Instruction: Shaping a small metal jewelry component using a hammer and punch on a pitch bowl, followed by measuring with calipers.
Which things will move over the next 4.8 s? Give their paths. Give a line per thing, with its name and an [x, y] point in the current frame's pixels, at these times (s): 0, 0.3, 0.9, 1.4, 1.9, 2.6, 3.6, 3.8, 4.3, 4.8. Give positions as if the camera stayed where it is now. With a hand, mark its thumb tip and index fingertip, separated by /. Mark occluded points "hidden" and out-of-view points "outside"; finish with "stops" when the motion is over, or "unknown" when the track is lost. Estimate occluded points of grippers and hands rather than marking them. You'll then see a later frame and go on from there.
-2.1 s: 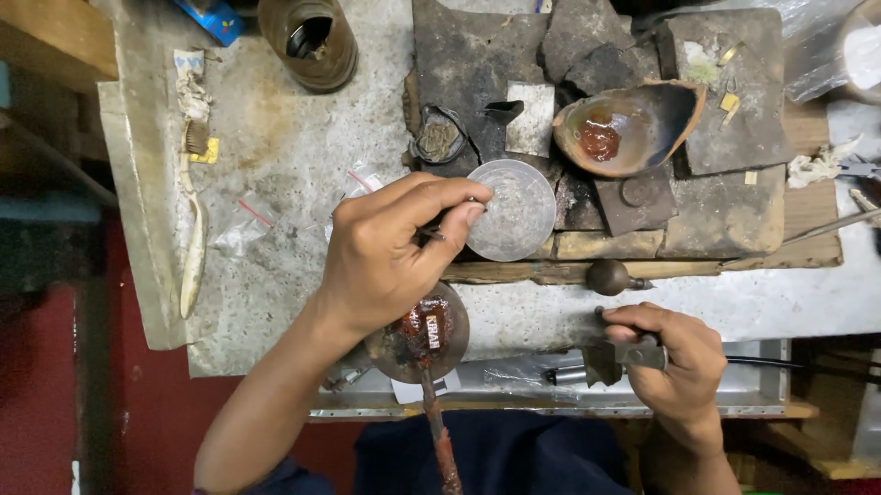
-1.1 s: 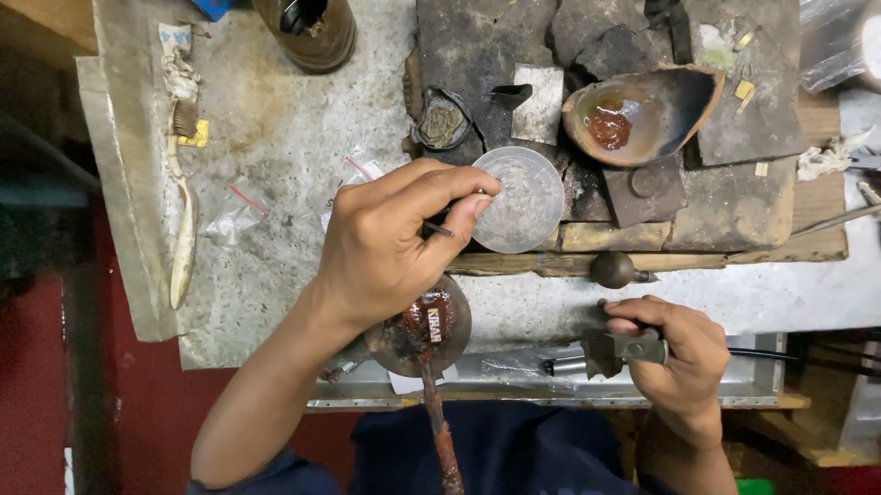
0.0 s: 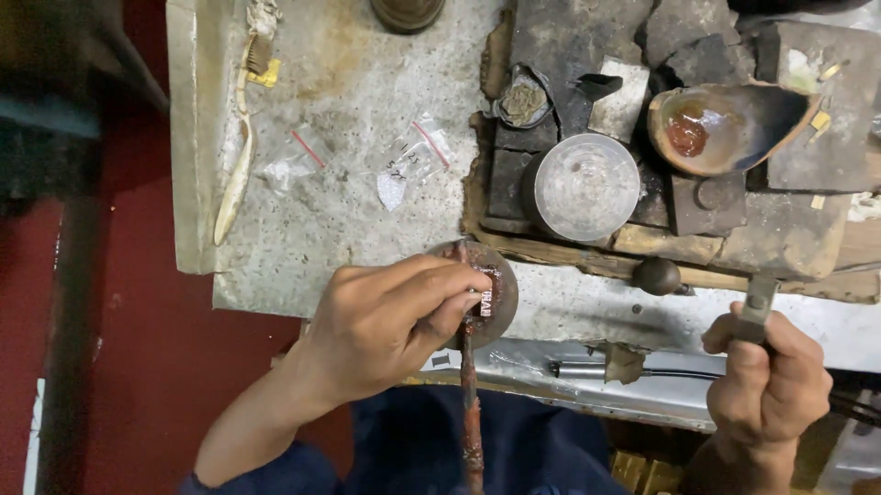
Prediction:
small metal hammer: [754, 325] [766, 337] [748, 324] [705, 328] [636, 332] [578, 320] [583, 332] [577, 325] [658, 314] [733, 273]
thin metal punch: [475, 290] [479, 289] [480, 287] [485, 289] [483, 292] [483, 295] [485, 302] [483, 295] [475, 288] [548, 211]
left hand: [468, 296]/[482, 279] [473, 293]/[487, 280] [468, 290]/[483, 280] [464, 282]/[480, 284] [472, 289]/[484, 286] [456, 287]/[475, 286] [474, 288]/[475, 283] [471, 286]/[477, 282] [465, 287]/[481, 281] [540, 218]/[559, 204]
right hand: [748, 340]/[736, 307] [748, 333]/[741, 313] [730, 331]/[711, 321] [704, 338]/[708, 311] [660, 341]/[664, 308] [631, 335]/[609, 307] [622, 340]/[613, 311] [625, 337]/[612, 311] [686, 330]/[693, 307] [740, 300]/[752, 277]

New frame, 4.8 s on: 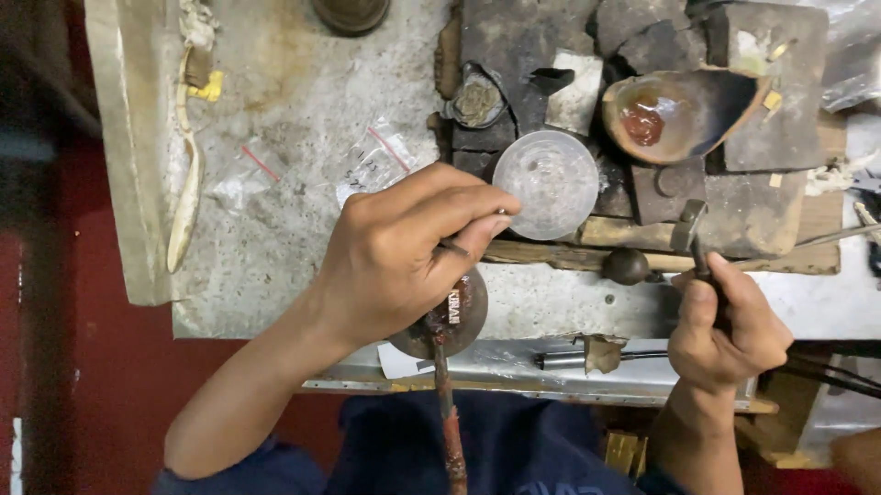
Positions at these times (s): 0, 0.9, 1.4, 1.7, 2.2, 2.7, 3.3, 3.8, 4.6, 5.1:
small metal hammer: [698, 254] [688, 258] [686, 258] [685, 257] [686, 255] [686, 254] [705, 276] [707, 279] [618, 313] [554, 323]
thin metal punch: [501, 210] [549, 158] [551, 160] [551, 160] [552, 161] [547, 175] [444, 303] stops
left hand: [494, 218]/[511, 202] [546, 169]/[557, 147] [546, 169]/[558, 147] [549, 169]/[557, 148] [548, 168]/[559, 151] [539, 186]/[552, 170] [438, 309]/[449, 289] [436, 302]/[444, 287] stops
right hand: [706, 281]/[716, 257] [699, 282]/[710, 261] [696, 283]/[708, 259] [697, 283]/[709, 260] [697, 281]/[708, 258] [699, 279]/[710, 259] [711, 299]/[722, 274] [710, 300]/[722, 273] [641, 319]/[652, 297] [600, 338]/[593, 304]

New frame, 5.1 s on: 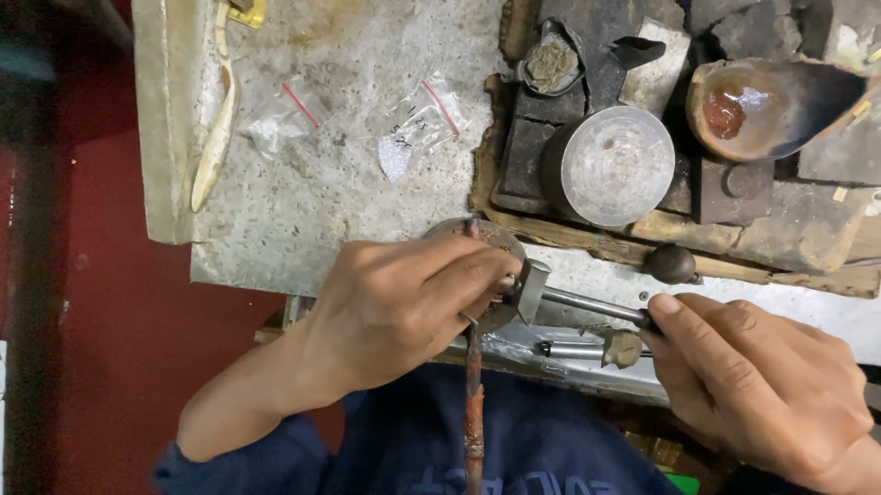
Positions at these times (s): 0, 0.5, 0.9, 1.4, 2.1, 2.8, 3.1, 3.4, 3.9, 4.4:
left hand: [492, 267]/[506, 264] [501, 270]/[503, 267] [476, 259]/[497, 266] [490, 264]/[501, 269] [499, 269]/[504, 267] [495, 269]/[501, 271] [503, 271]/[502, 265] [496, 266]/[502, 262] [500, 275]/[504, 257] [495, 269]/[501, 256]
right hand: [658, 332]/[660, 296] [657, 340]/[659, 298] [654, 336]/[654, 291] [652, 345]/[658, 302] [657, 361]/[655, 304] [656, 345]/[655, 304] [659, 345]/[659, 305] [669, 348]/[660, 303] [659, 351]/[655, 302] [652, 342]/[654, 299]

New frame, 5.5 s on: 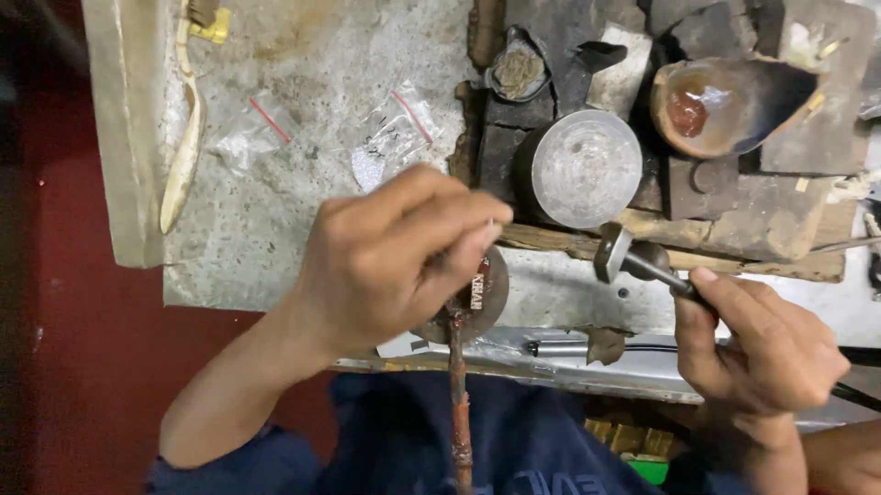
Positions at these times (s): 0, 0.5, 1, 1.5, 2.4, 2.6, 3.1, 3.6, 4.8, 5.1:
small metal hammer: [661, 275] [672, 259] [675, 262] [673, 261] [674, 261] [676, 262] [706, 286] [706, 287] [583, 316] [572, 310]
thin metal punch: [490, 221] [533, 53] [593, 142] [596, 151] [591, 150] [546, 212] [477, 285] stops
left hand: [487, 227]/[499, 214] [533, 61]/[539, 39] [590, 156]/[607, 131] [593, 157]/[607, 142] [587, 158]/[601, 142] [543, 213]/[560, 204] [470, 289]/[486, 274] [465, 283]/[482, 276] [479, 281]/[482, 274] [457, 273]/[471, 275]
right hand: [691, 295]/[705, 276] [691, 282]/[701, 263] [692, 283]/[704, 265] [691, 283]/[702, 265] [688, 284]/[702, 265] [693, 284]/[705, 265] [716, 308]/[730, 284] [713, 310]/[728, 285] [620, 329]/[624, 302] [618, 325]/[617, 296]

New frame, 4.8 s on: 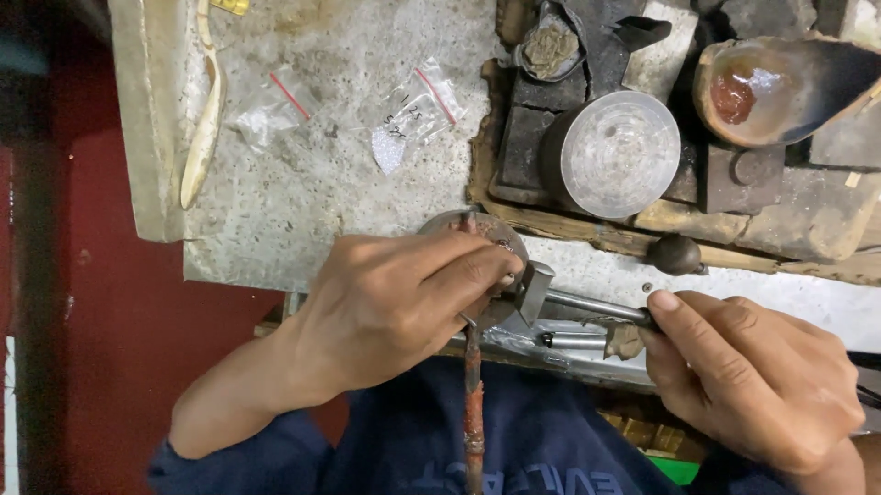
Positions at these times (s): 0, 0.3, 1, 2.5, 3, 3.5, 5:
small metal hammer: [611, 309] [599, 302] [599, 304] [759, 251] [751, 248] stops
thin metal punch: [508, 276] [504, 278] [505, 279] [578, 25] [648, 166] [661, 153] [660, 157]
left hand: [504, 268]/[508, 261] [481, 259]/[495, 261] [489, 264]/[492, 260] [566, 36]/[574, 14] [640, 166]/[662, 147] [651, 157]/[673, 141] [648, 160]/[666, 145]
right hand: [651, 325]/[658, 296] [648, 321]/[650, 290] [644, 329]/[651, 294] [770, 277]/[782, 257] [762, 278]/[776, 258] stops

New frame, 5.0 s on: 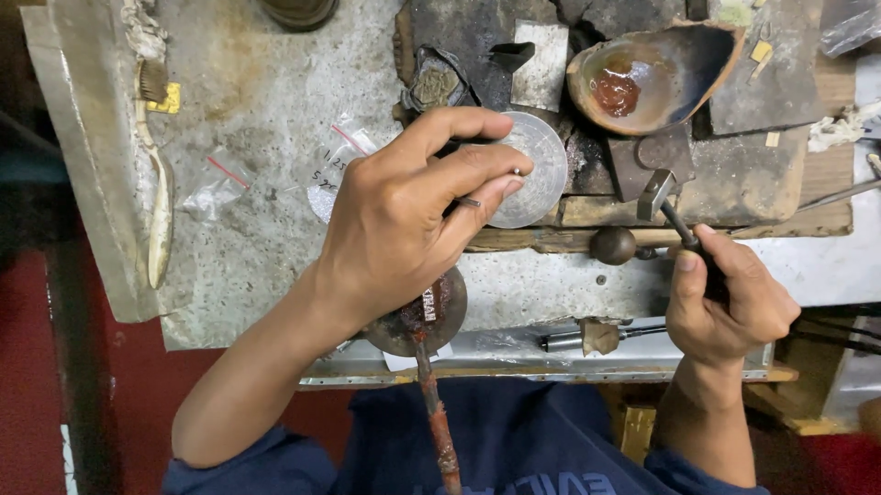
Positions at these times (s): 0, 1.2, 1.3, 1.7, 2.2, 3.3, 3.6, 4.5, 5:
small metal hammer: [679, 224] [687, 253] [690, 252] [688, 255] [623, 286] [520, 317] [523, 312] outside [628, 389]
thin metal punch: [516, 170] [408, 306] [410, 306] [416, 305] [416, 305] [418, 310] [419, 306] [423, 318] [404, 303]
pitch-coated stick with metal nameplate: [427, 378] [427, 378] [427, 378] [427, 378] [427, 378] [427, 378] [427, 378] [432, 390] [539, 322]
left hand: [507, 175]/[518, 159] [404, 313]/[414, 291] [407, 313]/[412, 291] [402, 306]/[410, 296] [409, 301]/[411, 298] [395, 296]/[406, 302] [400, 297]/[406, 303] [412, 315]/[424, 308] [402, 304]/[413, 293]
right hand: [693, 253]/[706, 229] [695, 278]/[706, 253] [695, 280]/[708, 252] [691, 281]/[706, 250] [645, 302]/[657, 273] [561, 331]/[557, 300] [569, 325]/[563, 296] outside/[459, 454] [617, 358]/[660, 363]

